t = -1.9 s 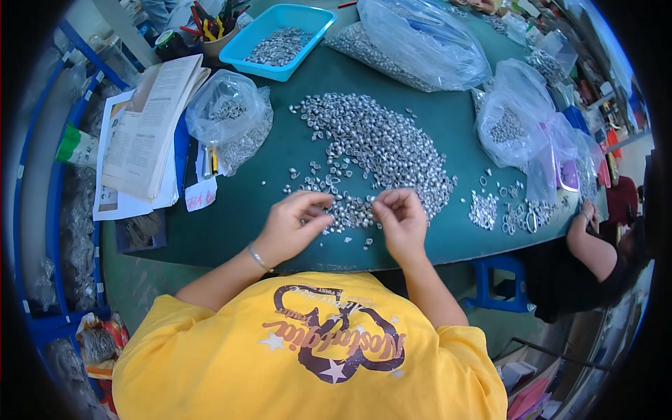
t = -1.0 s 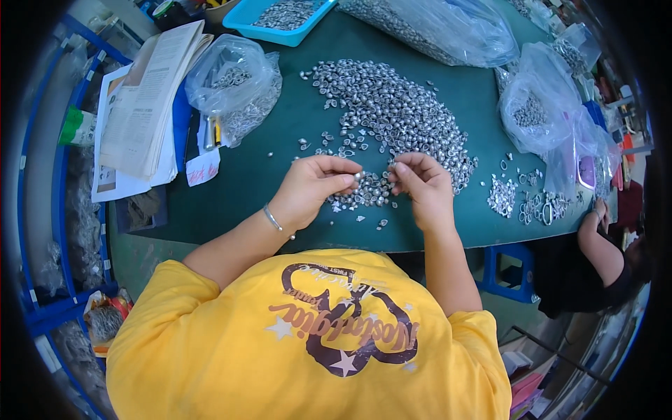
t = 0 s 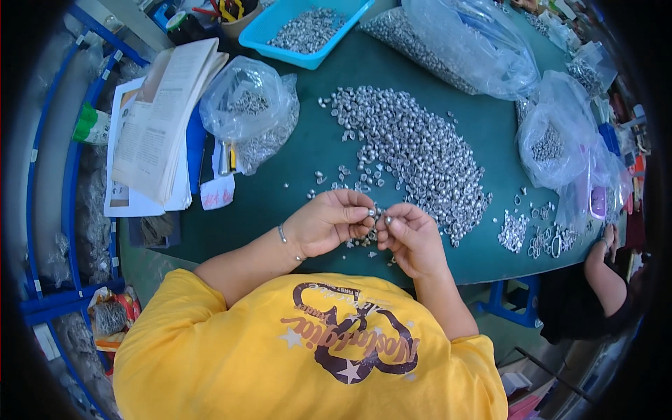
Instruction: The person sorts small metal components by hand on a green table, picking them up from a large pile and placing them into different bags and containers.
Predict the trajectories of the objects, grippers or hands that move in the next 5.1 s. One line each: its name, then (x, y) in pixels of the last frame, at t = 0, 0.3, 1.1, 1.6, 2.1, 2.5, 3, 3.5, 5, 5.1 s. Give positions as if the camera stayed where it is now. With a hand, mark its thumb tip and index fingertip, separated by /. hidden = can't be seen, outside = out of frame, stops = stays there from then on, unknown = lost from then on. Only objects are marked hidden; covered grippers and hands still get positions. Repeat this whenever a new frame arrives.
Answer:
small silver metal cap: hidden hidden hidden hidden (404, 212) (401, 217) (389, 216) (403, 213) (388, 210) (388, 210)
handful of silver metal caps: hidden hidden hidden (332, 178) (358, 193) (376, 205) (380, 208) (383, 211) (361, 204) (361, 204)
left hand: (360, 207)/(371, 203) (318, 51)/(321, 46) (389, 224)/(394, 209) (355, 186)/(358, 180) (372, 210)/(378, 202) (379, 214)/(387, 201) (380, 215)/(388, 207) (374, 206)/(387, 199) (380, 210)/(387, 205) (381, 210)/(386, 205)
right hand: (395, 222)/(389, 212) (402, 218)/(402, 208) (405, 228)/(416, 213) (414, 219)/(413, 211) (405, 217)/(410, 207) (404, 223)/(411, 205) (399, 224)/(399, 215) (401, 221)/(410, 201) (395, 214)/(397, 209) (394, 214)/(397, 210)

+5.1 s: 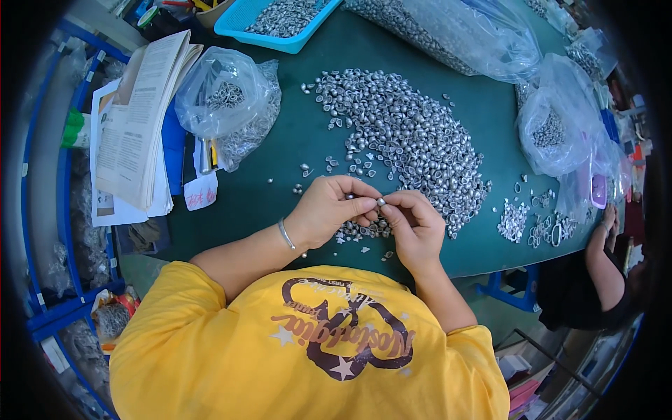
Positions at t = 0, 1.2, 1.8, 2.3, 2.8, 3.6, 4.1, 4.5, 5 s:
handful of silver metal caps: (351, 196) (350, 202) (366, 205) (380, 207) (345, 186) (360, 196) (370, 202) (375, 206) (361, 199)
handful of silver metal caps: hidden hidden hidden (402, 210) (420, 214) (451, 221) (409, 219) (425, 221) hidden
right hand: (387, 206)/(389, 201) (386, 215)/(387, 207) (393, 206)/(392, 202) (410, 207)/(403, 200) (404, 210)/(405, 206) (456, 213)/(453, 215) (410, 224)/(413, 216) (430, 219)/(418, 218) (397, 229)/(398, 225)

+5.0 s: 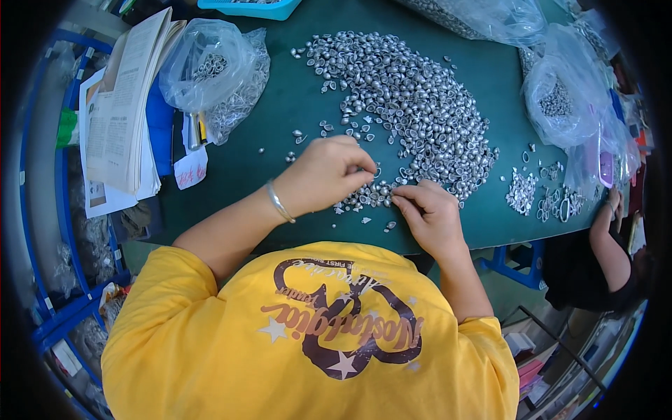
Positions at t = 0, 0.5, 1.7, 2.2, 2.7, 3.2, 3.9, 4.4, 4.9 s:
handful of silver metal caps: (359, 165) (345, 158) (335, 132) (307, 154) (304, 143) (301, 131) (309, 112) (321, 118) (291, 126)
handful of silver metal caps: hidden hidden (404, 173) (410, 161) (416, 148) (422, 135) (410, 130) (404, 123) (397, 116)
left hand: (368, 177)/(370, 170) (364, 167)/(369, 165) (354, 135)/(352, 134) (307, 137)/(322, 132) (359, 138)/(360, 132) (304, 120)/(310, 113) (334, 114)/(337, 114) (313, 116)/(322, 112) (288, 99)/(302, 106)
right hand: (399, 198)/(401, 193) (379, 195)/(384, 189) (411, 166)/(402, 158) (387, 159)/(385, 156) (384, 143)/(387, 138) (427, 128)/(418, 120) (394, 111)/(390, 114) (355, 111)/(361, 111) (406, 94)/(392, 107)

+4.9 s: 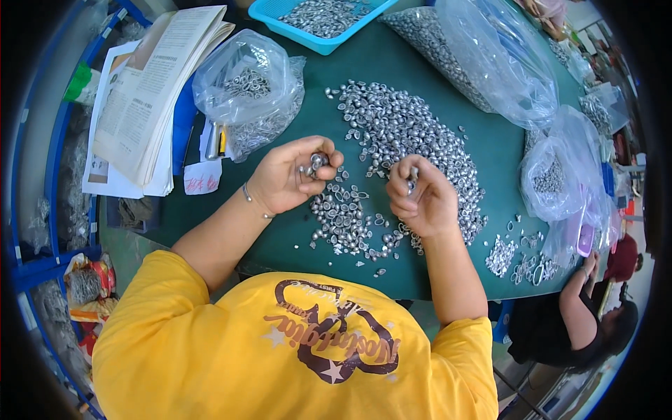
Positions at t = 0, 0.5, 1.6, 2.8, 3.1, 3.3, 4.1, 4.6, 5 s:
handful of silver metal caps: (314, 165) hidden hidden (332, 191) (326, 206) (313, 174) (317, 204) (322, 198) (313, 195)
handful of silver metal caps: (412, 180) hidden hidden (372, 209) (409, 224) (397, 212) (393, 215) stops
left hand: (317, 138)/(328, 149) (353, 173)/(349, 168) (342, 185)/(339, 181) (356, 197)/(356, 198) (342, 187)/(349, 195) (334, 185)/(337, 182) (339, 178)/(344, 189) (331, 179)/(343, 185) (331, 176)/(342, 185)
right hand: (423, 162)/(409, 172) (370, 158)/(372, 154) (363, 196)/(362, 190) (380, 206)/(374, 209) (414, 209)/(405, 208) (374, 207)/(372, 207) (352, 203)/(359, 202) (387, 201)/(377, 196) (395, 214)/(388, 207)

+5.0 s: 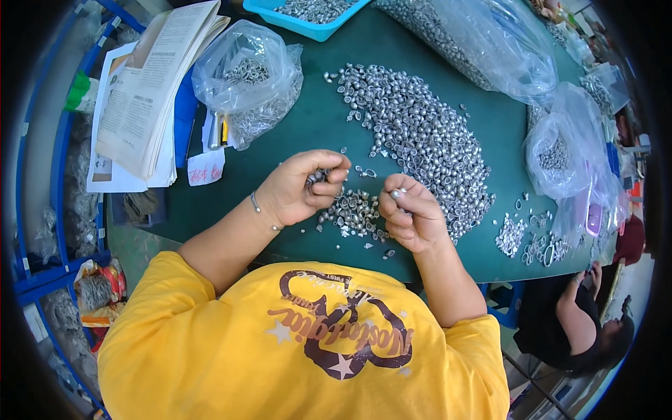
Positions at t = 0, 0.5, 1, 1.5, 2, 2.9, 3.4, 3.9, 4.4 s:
handful of silver metal caps: (317, 177) (327, 177) (337, 176) (331, 202) (336, 202) (342, 181) (333, 185) (324, 189) hidden
handful of silver metal caps: (399, 196) (386, 199) (391, 197) (389, 195) (394, 196) (406, 197) (450, 204) hidden hidden
left hand: (335, 158)/(346, 166) (356, 199)/(356, 193) (352, 179)/(362, 176) (356, 185)/(370, 187) (355, 183)/(369, 188) (362, 188)/(363, 182) (323, 151)/(335, 154) (340, 197)/(340, 189) (347, 202)/(345, 197)
right hand: (401, 193)/(393, 186) (372, 199)/(371, 194) (376, 199)/(376, 194) (396, 193)/(383, 182) (406, 186)/(393, 187) (387, 194)/(388, 183) (428, 194)/(425, 194) (371, 219)/(369, 213) (363, 206)/(363, 201)

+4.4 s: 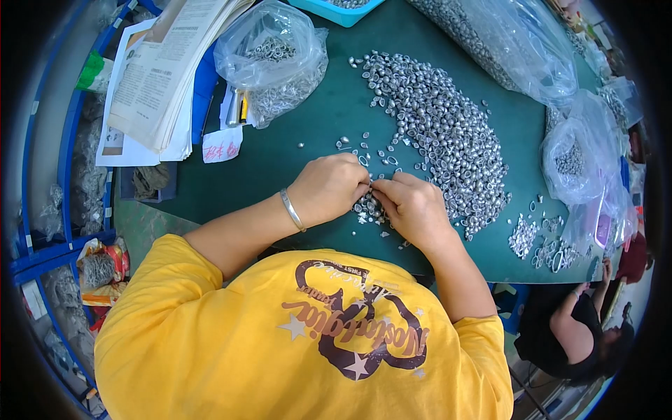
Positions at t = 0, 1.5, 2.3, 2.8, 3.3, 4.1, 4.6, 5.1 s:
handful of silver metal caps: hidden (309, 142) (303, 153) (310, 161) (302, 146) (317, 171) (327, 161) (313, 166)
handful of silver metal caps: hidden hidden hidden (390, 167) (393, 167) (397, 169) (406, 168) (414, 168)
left hand: (364, 187)/(363, 183) (330, 144)/(331, 140) (325, 130)/(334, 127) (322, 132)/(332, 141) (329, 151)/(331, 151) (338, 163)/(344, 160) (350, 167)/(350, 163) (337, 146)/(343, 146)
right hand: (381, 192)/(381, 188) (358, 160)/(358, 157) (362, 169)/(356, 164) (363, 172)/(358, 164) (380, 165)/(375, 159) (399, 152)/(383, 157) (371, 183)/(369, 178) (404, 170)/(398, 165)

